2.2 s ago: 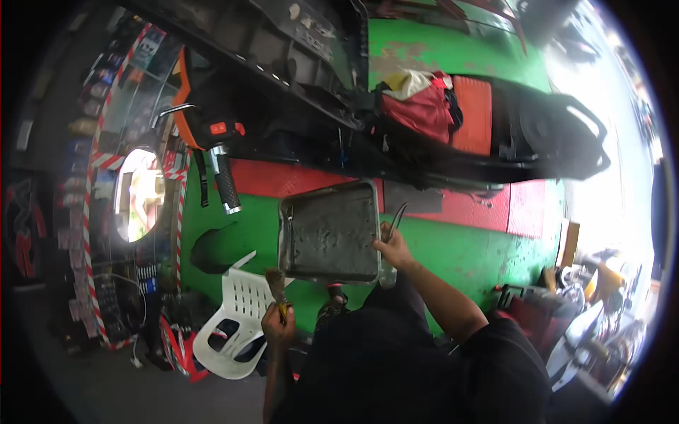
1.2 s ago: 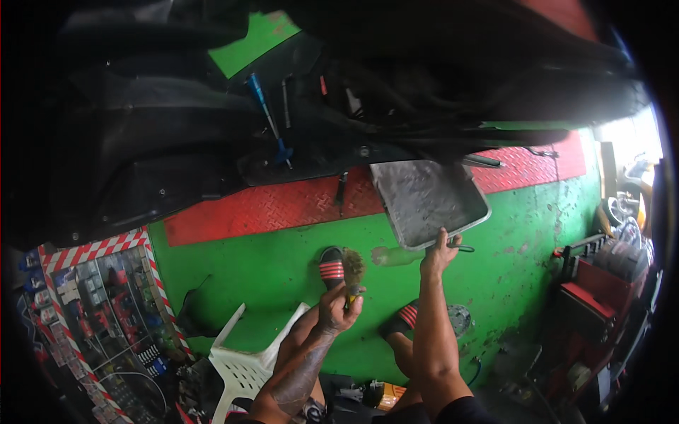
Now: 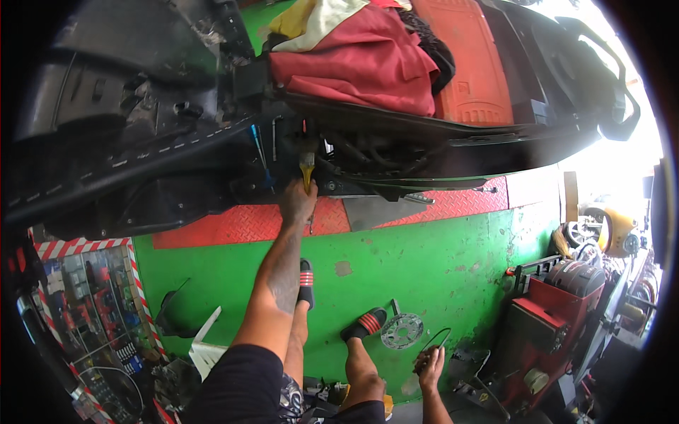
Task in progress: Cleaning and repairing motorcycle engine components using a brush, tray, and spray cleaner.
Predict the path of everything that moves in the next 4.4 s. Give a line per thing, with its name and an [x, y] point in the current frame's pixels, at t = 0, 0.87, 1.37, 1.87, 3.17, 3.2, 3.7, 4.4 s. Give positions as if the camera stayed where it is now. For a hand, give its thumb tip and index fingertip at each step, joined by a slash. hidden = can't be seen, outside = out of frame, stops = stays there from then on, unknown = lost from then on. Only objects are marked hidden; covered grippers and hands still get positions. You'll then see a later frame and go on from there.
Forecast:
yellow-handled brush: [307, 167] [334, 240] hidden hidden hidden hidden hidden hidden
clear plastic bottle with black hose: [423, 363] [456, 394] [572, 323] [619, 261] [640, 191] [640, 194] [641, 193] [634, 175]
round fuel tank cap: hidden [570, 68] [570, 68] [570, 68] [537, 65] [539, 69] [546, 64] [588, 66]
left hand: [313, 182]/[305, 186] [450, 402]/[454, 379] [587, 331]/[587, 298] [567, 79]/[554, 47] [538, 90]/[528, 62] [540, 90]/[527, 61] [544, 77]/[532, 49] [595, 85]/[578, 59]
right hand: [436, 349]/[430, 351] [503, 383]/[478, 343] [545, 356]/[574, 282] [608, 265]/[619, 241] [634, 199]/[636, 174] [634, 200]/[637, 176] [636, 197]/[637, 173] [634, 199]/[627, 159]

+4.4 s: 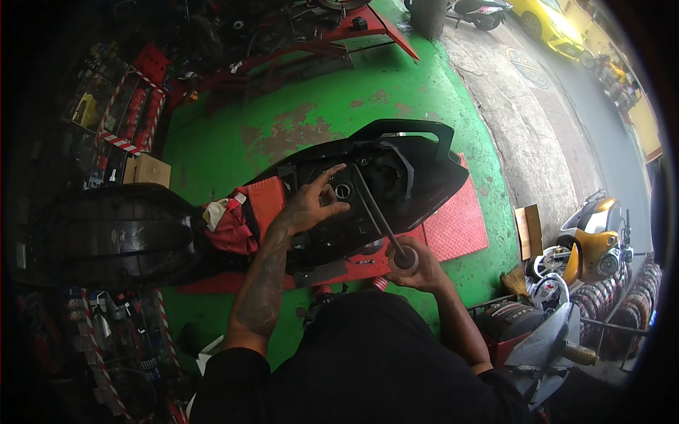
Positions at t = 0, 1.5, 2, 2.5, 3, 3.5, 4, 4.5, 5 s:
clear plastic bottle with black hose: [403, 259] [391, 258] [404, 264] [410, 268] [395, 258] [390, 260] [385, 259] [390, 263] [397, 268]
left hand: [344, 203]/[341, 181] [345, 189]/[340, 181] [350, 189]/[347, 182] [359, 189]/[354, 183] [344, 188]/[340, 181] [339, 188]/[337, 179] [338, 191]/[335, 182] [340, 193]/[337, 183] [344, 195]/[341, 188]
right hand: [386, 281]/[391, 248] [393, 268]/[400, 258] [398, 278]/[405, 258] [397, 280]/[413, 258] [391, 276]/[399, 260] [392, 279]/[396, 259] [392, 271]/[395, 261] [390, 280]/[400, 259] [393, 279]/[406, 264]

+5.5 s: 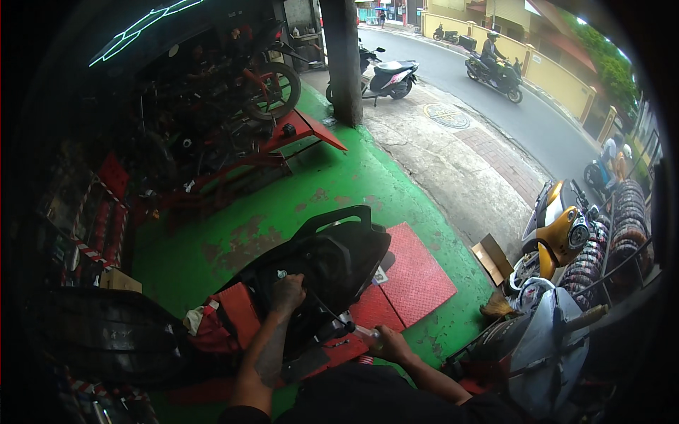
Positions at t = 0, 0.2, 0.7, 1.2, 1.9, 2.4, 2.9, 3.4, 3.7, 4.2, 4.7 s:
clear plastic bottle with black hose: [367, 337] [367, 336] [359, 336] [357, 334] [353, 330] [356, 330] [358, 328] [359, 328] [360, 329] [357, 331] [356, 335]
left hand: [304, 288]/[300, 283] [304, 287]/[299, 282] [297, 282]/[294, 278] stops
right hand: [368, 347]/[375, 331] [368, 348]/[374, 330] [362, 354]/[365, 333] [364, 349]/[364, 333] [359, 345]/[359, 328] [361, 345]/[368, 325] [363, 346]/[371, 328] [364, 346]/[370, 328] [364, 346]/[370, 328] [363, 346]/[366, 328] [363, 355]/[360, 333]

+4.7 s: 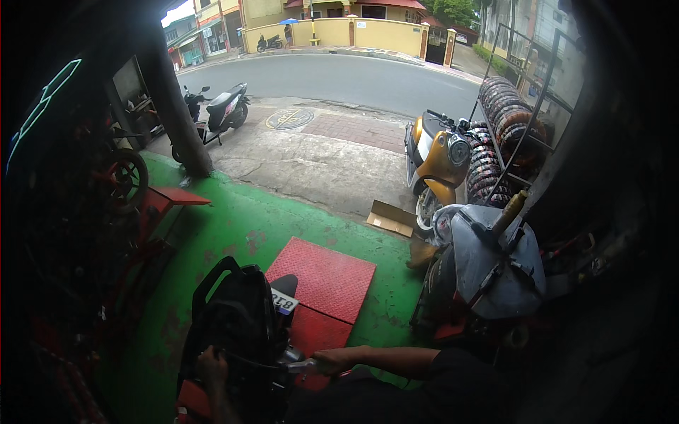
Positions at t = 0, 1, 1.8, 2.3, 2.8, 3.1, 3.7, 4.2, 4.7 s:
right hand: [323, 378]/[306, 361] [316, 372]/[304, 356] [324, 365]/[315, 347] [324, 366]/[316, 349] [324, 364]/[317, 349] [324, 364]/[316, 350] [323, 364]/[310, 352] [317, 362]/[311, 352] [315, 361]/[307, 349]

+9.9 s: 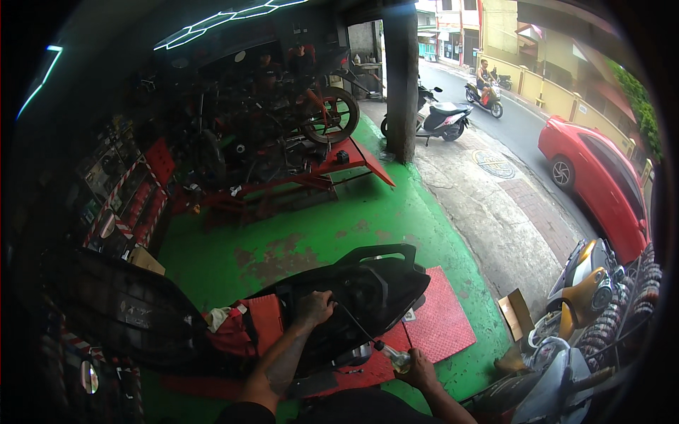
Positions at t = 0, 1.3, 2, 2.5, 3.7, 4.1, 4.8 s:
clear plastic bottle with black hose: [397, 358] [392, 351] [383, 359] [376, 360] [388, 354] stops
right hand: [395, 372]/[409, 356] [390, 365]/[398, 349] [384, 375]/[387, 353] [377, 375]/[385, 361] [386, 371]/[394, 354] stops

